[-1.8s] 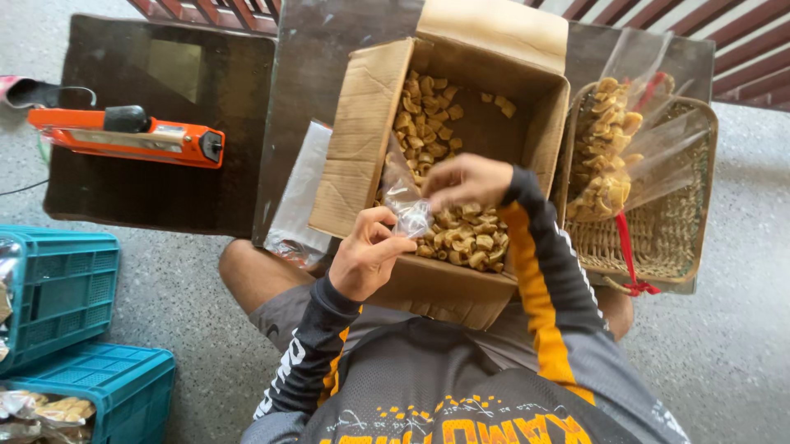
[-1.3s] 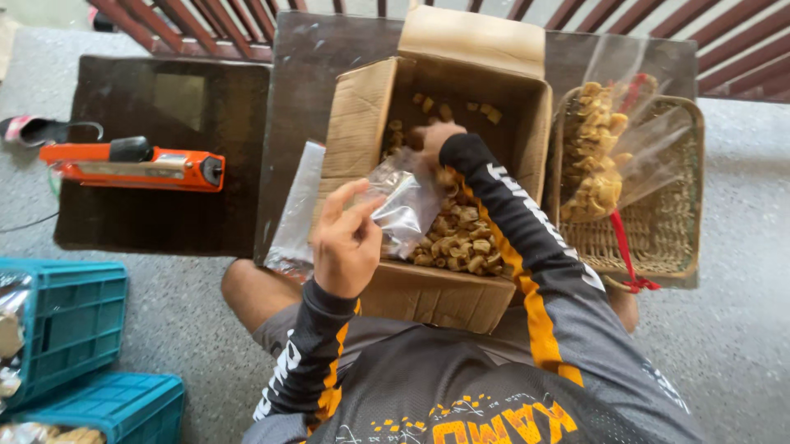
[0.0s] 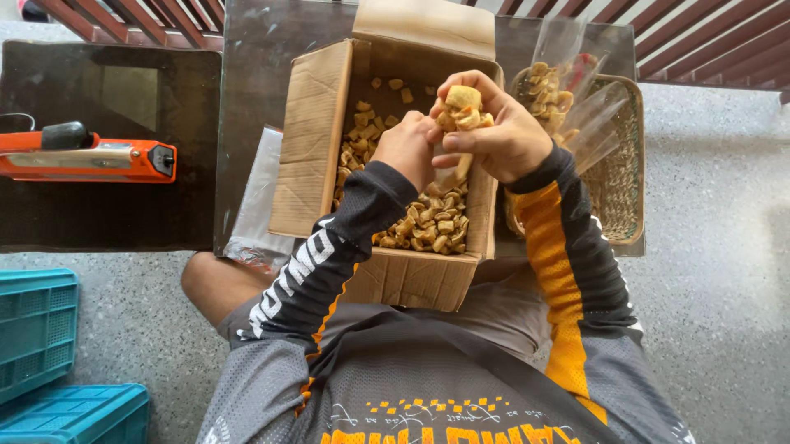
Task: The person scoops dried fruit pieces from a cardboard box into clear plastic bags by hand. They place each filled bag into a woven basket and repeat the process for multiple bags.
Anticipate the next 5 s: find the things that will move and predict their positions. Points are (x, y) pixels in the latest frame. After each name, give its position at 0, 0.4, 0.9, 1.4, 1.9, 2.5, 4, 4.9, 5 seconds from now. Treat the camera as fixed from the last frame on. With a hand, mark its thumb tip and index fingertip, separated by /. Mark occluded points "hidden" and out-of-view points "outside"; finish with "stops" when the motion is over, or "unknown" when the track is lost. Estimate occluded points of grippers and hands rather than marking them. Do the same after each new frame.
clear plastic bag for dried fruit: (442, 163) (440, 148) (424, 143) (391, 137) (388, 145) (422, 158) (364, 134) (428, 152) (427, 149)
left hand: (430, 160)/(434, 137) (437, 148)/(433, 120) (423, 146)/(416, 106) (366, 138)/(382, 111) (365, 145)/(379, 122) (417, 149)/(420, 111) (349, 146)/(357, 97) (421, 148)/(421, 103) (426, 146)/(420, 100)
right hand: (456, 140)/(450, 90) (453, 142)/(443, 105) (428, 123)/(433, 87) (396, 159)/(410, 138) (415, 197)/(403, 168) (434, 133)/(429, 96) (411, 184)/(408, 157) (452, 87)/(435, 77) (449, 93)/(432, 79)

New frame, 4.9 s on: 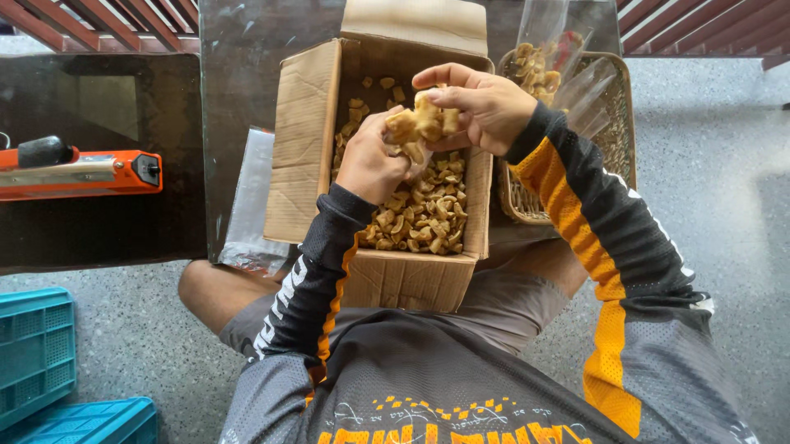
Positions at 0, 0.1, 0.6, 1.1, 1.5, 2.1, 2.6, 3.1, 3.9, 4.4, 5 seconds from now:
clear plastic bag for dried fruit: (413, 158) (413, 155) (403, 142) (385, 143) (386, 155) (388, 148) (378, 146) (405, 151) (548, 161) (541, 157) (535, 169)
left hand: (406, 154)/(404, 108) (411, 152)/(402, 106) (412, 157)/(391, 103) (366, 144)/(368, 98) (367, 139)/(364, 118) (372, 148)/(365, 139) (351, 133)/(343, 120) (398, 125)/(390, 101) (246, 185)/(245, 175) (231, 256)/(231, 252) (246, 252)/(245, 243)
right hand: (433, 94)/(416, 83) (431, 100)/(413, 85) (429, 119)/(416, 91) (417, 125)/(415, 115) (409, 197)/(416, 165) (428, 140)/(432, 130) (422, 115)/(419, 106) (428, 140)/(427, 129) (580, 129)/(578, 128) (573, 137)/(583, 127) (408, 170)/(404, 146)

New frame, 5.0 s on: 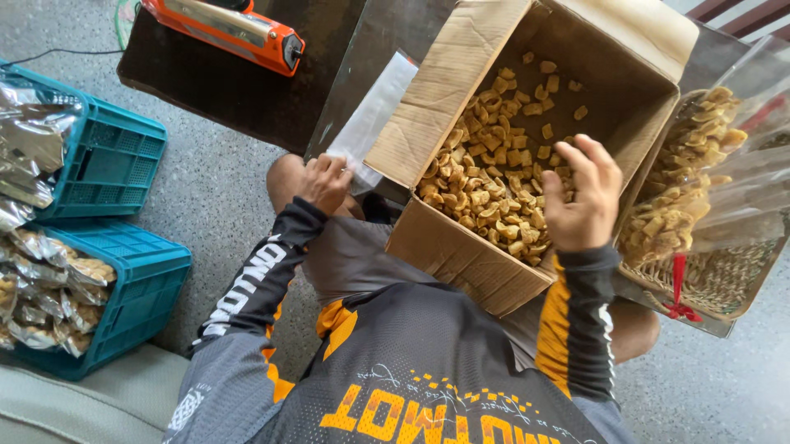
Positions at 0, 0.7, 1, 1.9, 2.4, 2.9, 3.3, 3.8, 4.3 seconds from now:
clear plastic bag for dried fruit: (370, 121) (490, 147) (538, 137) (474, 197) (483, 153) (508, 147) (551, 155) (552, 165) (546, 139)
left hand: (348, 176)/(352, 167) (378, 114)/(462, 118) (443, 175)/(459, 160) (456, 192)/(457, 192) (457, 138)/(473, 119) (487, 138)/(499, 116) (533, 150)/(547, 134) (545, 174)/(564, 135) (525, 143)/(542, 103)
right hand: (552, 172)/(566, 146) (529, 120)/(514, 108) (608, 113)/(601, 101) (490, 181)/(493, 180) (476, 129)/(497, 118) (506, 200)/(510, 172) (618, 161)/(617, 140) (634, 150)/(591, 137) (561, 198)/(563, 163)

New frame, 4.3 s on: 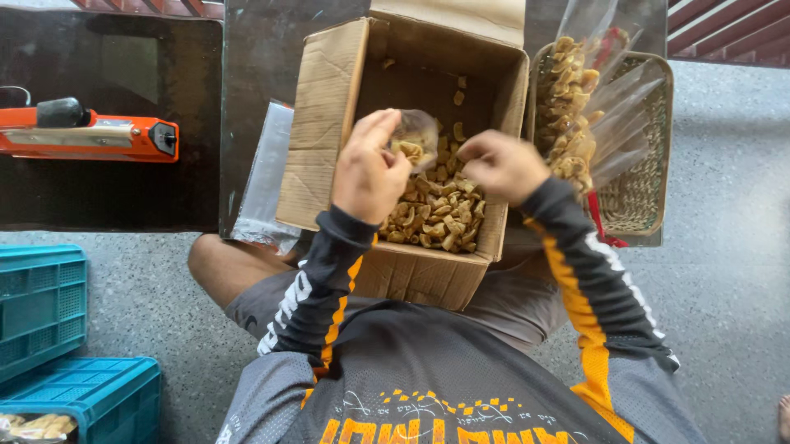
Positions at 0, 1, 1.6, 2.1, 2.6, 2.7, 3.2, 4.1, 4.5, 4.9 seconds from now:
clear plastic bag for dried fruit: (415, 141) (432, 147) (412, 144) (393, 133) (390, 126) (393, 125) (434, 152) (425, 144) (414, 144) (396, 141)
left hand: (398, 151)/(396, 110) (423, 154)/(426, 114) (411, 150)/(407, 100) (384, 140)/(389, 98) (399, 132)/(395, 103) (401, 124)/(395, 103) (426, 136)/(433, 116) (421, 137)/(429, 115) (392, 134)/(392, 85) (392, 137)/(393, 75)
right hand: (460, 181)/(451, 148) (457, 139)/(469, 84) (442, 154)/(417, 86) (420, 145)/(451, 114) (421, 189)/(417, 160) (429, 184)/(423, 154) (480, 144)/(456, 105) (442, 141)/(423, 106) (417, 141)/(410, 114) (440, 136)/(450, 115)

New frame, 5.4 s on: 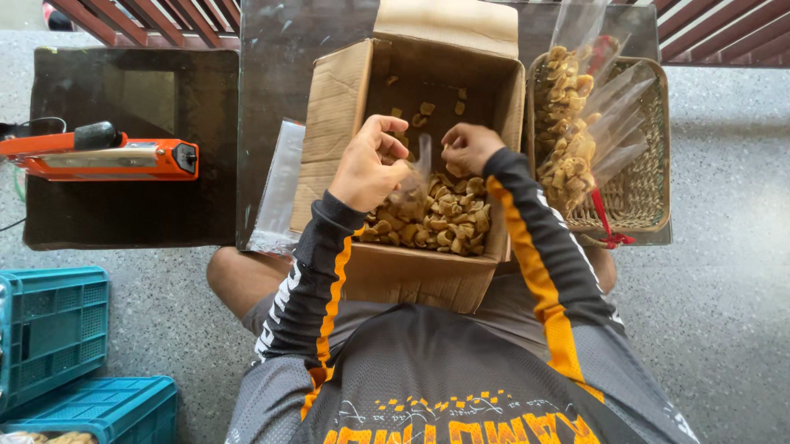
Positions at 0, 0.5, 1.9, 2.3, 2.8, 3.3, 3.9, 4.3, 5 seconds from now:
clear plastic bag for dried fruit: (412, 175) (415, 167) (436, 169) (434, 176) (434, 174) (430, 146) (558, 143) (571, 186) (571, 198)
left hand: (404, 164)/(404, 123) (400, 151)/(390, 124) (421, 195)/(412, 143) (414, 186)/(422, 178) (410, 180)/(426, 168) (416, 153)/(429, 130) (557, 190)/(568, 126) (565, 200)/(567, 173) (566, 202)/(557, 187)
right hand: (443, 154)/(446, 143) (435, 133)/(434, 112) (477, 140)/(473, 124) (466, 147)/(453, 138) (451, 152)/(439, 140) (463, 166)/(463, 144) (635, 145)/(642, 135) (611, 184)/(608, 176) (651, 156)/(671, 135)

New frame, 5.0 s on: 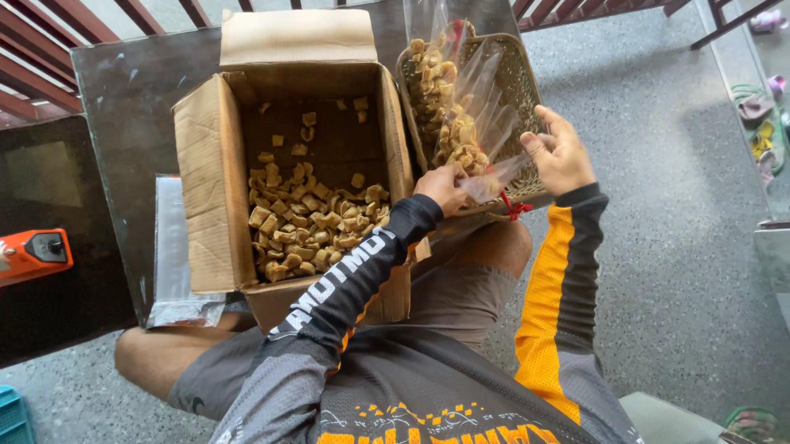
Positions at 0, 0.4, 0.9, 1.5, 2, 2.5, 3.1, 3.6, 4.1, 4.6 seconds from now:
clear plastic bag for dried fruit: hidden hidden hidden (164, 253) (166, 247) (159, 250) (158, 248) (220, 316) (304, 177) (298, 198)
left hand: (474, 193)/(463, 180) (475, 202)/(459, 174) (166, 264)/(164, 258) (190, 318)/(185, 298) (189, 313)/(184, 296) (198, 306)/(184, 311) (187, 312)/(185, 308) (194, 305)/(183, 302) (193, 274)/(250, 237) (257, 235)/(257, 239)
right hand: (529, 136)/(543, 110) (572, 129)/(585, 110) (330, 244)/(320, 226) (306, 250)/(299, 235) (302, 250)/(293, 236) (303, 247)/(295, 230) (304, 244)/(295, 227) (260, 313)/(218, 245) (327, 145)/(308, 139) (330, 176)/(360, 129)

